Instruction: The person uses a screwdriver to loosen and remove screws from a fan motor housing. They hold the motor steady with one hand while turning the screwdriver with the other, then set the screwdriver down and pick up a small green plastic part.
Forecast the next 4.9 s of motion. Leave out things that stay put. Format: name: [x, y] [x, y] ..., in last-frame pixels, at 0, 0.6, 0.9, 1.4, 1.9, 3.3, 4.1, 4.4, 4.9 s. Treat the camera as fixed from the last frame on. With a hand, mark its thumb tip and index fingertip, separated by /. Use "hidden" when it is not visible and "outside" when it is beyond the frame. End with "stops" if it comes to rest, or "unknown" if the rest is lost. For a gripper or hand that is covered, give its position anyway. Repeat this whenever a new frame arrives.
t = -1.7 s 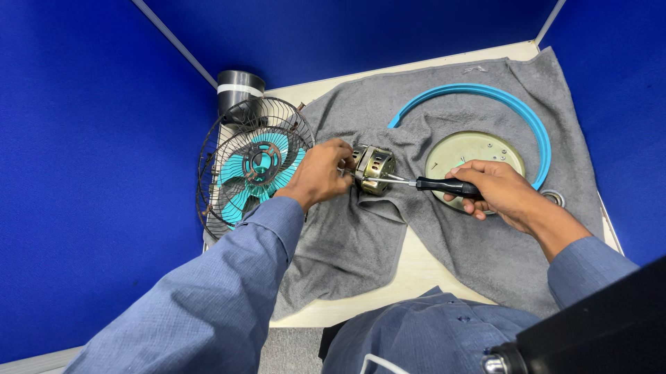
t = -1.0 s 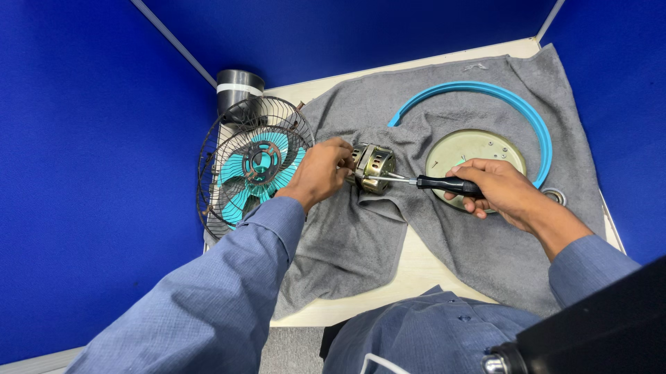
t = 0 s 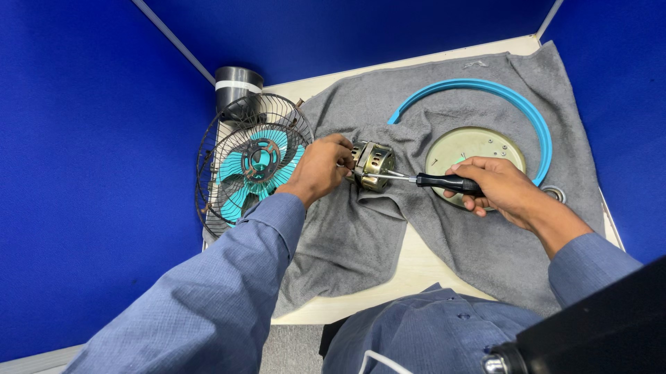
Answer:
left hand: [347, 174]/[350, 167] [348, 173]/[349, 168] [347, 172]/[350, 167] [346, 174]/[350, 167] [348, 177]/[349, 169] [342, 171]/[348, 166] [341, 171]/[346, 168] [344, 167]/[347, 163] [345, 141]/[346, 139]
right hand: [457, 172]/[448, 180] [456, 171]/[449, 181] [456, 171]/[447, 180] [456, 172]/[449, 181] [457, 171]/[448, 180] [457, 172]/[448, 180] [449, 194]/[444, 179] [449, 183]/[442, 179] [449, 181]/[443, 183]

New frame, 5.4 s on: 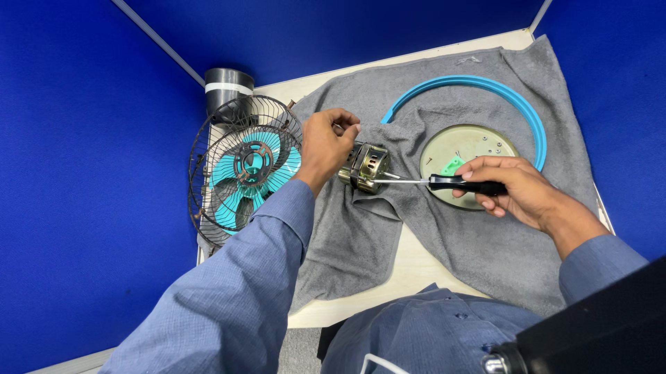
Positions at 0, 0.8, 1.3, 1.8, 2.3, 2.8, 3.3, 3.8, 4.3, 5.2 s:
black-handled screwdriver: [438, 182] [487, 133] [478, 135] [492, 147] [480, 149] [478, 151] [479, 148] [463, 140] [462, 145] [495, 135]
left hand: [357, 128]/[356, 126] [437, 134]/[430, 142] [443, 149]/[434, 165] [378, 180]/[344, 164] [376, 182]/[353, 169] [372, 184]/[371, 182] [397, 181]/[396, 174] [432, 154]/[420, 152] [420, 152]/[406, 150] [388, 178]/[348, 149]
right hand: [470, 174]/[459, 176] [444, 162]/[447, 150] [441, 163]/[445, 161] [461, 173]/[467, 168] [456, 176]/[459, 169] [456, 178]/[458, 169] [454, 174]/[457, 164] [437, 169]/[433, 157] [440, 169]/[439, 170] [459, 157]/[466, 149]

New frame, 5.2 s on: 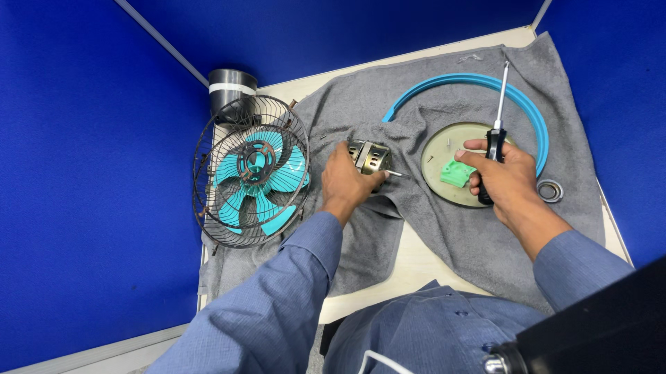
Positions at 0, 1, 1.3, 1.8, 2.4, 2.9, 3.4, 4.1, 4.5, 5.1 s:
black-handled screwdriver: [496, 134] [399, 154] [398, 155] [399, 151] [398, 159] [408, 150] [415, 163] [429, 177] [423, 178] [413, 171]
metal fan motor: [366, 162] [369, 179] [378, 198] [378, 189] [366, 173] [365, 170] [365, 169] [368, 171] [366, 172] [363, 167]
left hand: [387, 177]/[347, 147] [374, 208]/[359, 150] [380, 229]/[366, 169] [376, 221]/[371, 161] [383, 184]/[345, 146] [388, 182]/[349, 156] [379, 188]/[354, 148] [382, 183]/[356, 147] [383, 178]/[350, 148] [375, 177]/[346, 145]
right hand: [460, 157]/[466, 148] [383, 183]/[392, 163] [381, 184]/[391, 165] [382, 182]/[388, 165] [384, 188]/[387, 171] [396, 178]/[399, 163] [430, 169]/[424, 177] [446, 191]/[440, 179] [439, 188]/[432, 179] [436, 170]/[420, 189]

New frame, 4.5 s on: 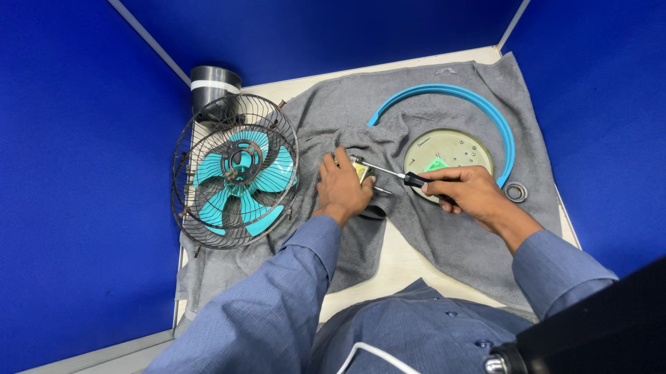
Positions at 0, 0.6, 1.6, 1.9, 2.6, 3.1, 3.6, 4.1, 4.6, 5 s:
black-handled screwdriver: [412, 180] [403, 174] [408, 170] [408, 173] [396, 175] [372, 160] [359, 154] [376, 154] stops
metal fan motor: [357, 175] [352, 170] [350, 174] [351, 174] [345, 183] [338, 178] stops
left hand: [372, 181]/[341, 151] [364, 179]/[336, 148] [367, 180]/[331, 150] [367, 181]/[335, 155] [358, 183]/[325, 159] [341, 182]/[323, 156] [339, 176]/[317, 155] [350, 173]/[318, 157] stops
right hand: [428, 189]/[420, 181] [425, 172]/[409, 190] [436, 167]/[424, 179] [436, 176]/[422, 175] [421, 170]/[414, 186] [383, 166]/[375, 156] [376, 143]/[365, 151] [395, 157]/[393, 152] [403, 138]/[397, 144] [395, 135]/[397, 144]

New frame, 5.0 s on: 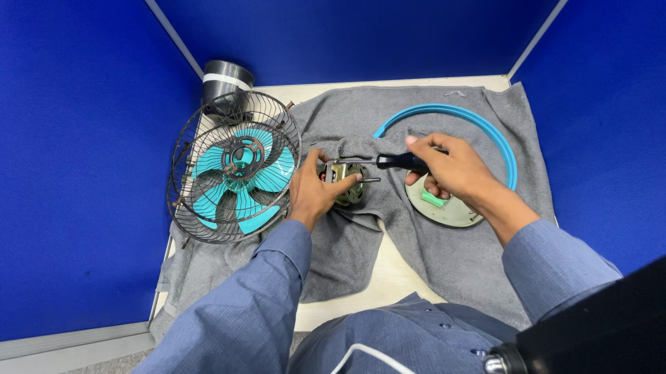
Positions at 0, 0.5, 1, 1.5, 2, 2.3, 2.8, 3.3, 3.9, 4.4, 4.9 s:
black-handled screwdriver: [385, 161] [384, 159] [383, 159] [386, 159] [395, 166] [408, 149] [423, 170] stops
metal fan motor: [343, 183] [342, 182] [343, 183] [343, 183] [356, 189] [353, 191] [357, 193] stops
left hand: [361, 179]/[328, 165] [362, 179]/[327, 156] [361, 182]/[327, 163] [361, 181]/[327, 167] [341, 170]/[340, 168] [339, 177]/[338, 174] [345, 181]/[343, 177] [346, 183]/[345, 179] stops
right hand: [409, 147]/[409, 156] [409, 141]/[409, 154] [407, 138]/[406, 153] [413, 140]/[411, 156] [424, 166]/[422, 162] [434, 164]/[427, 163] [459, 156]/[450, 165] [456, 160]/[449, 168] stops

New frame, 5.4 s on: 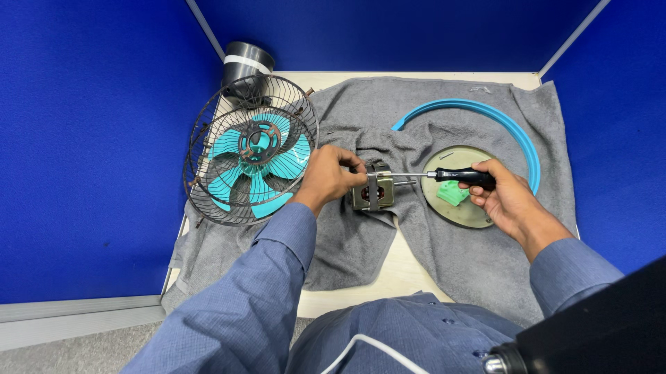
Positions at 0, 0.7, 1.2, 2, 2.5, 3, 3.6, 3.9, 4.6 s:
left hand: [362, 180]/[362, 174] [354, 180]/[352, 176] [360, 180]/[353, 174] [362, 173]/[356, 171] [357, 175]/[360, 172] [356, 173]/[359, 170] [355, 170]/[357, 170] stops
right hand: [476, 164]/[470, 172] [466, 183]/[456, 175] [475, 168]/[459, 174] [468, 173]/[463, 170] [481, 162]/[465, 175] [465, 159]/[458, 173] [470, 176]/[470, 166] [474, 160]/[459, 174] [472, 183]/[467, 163]

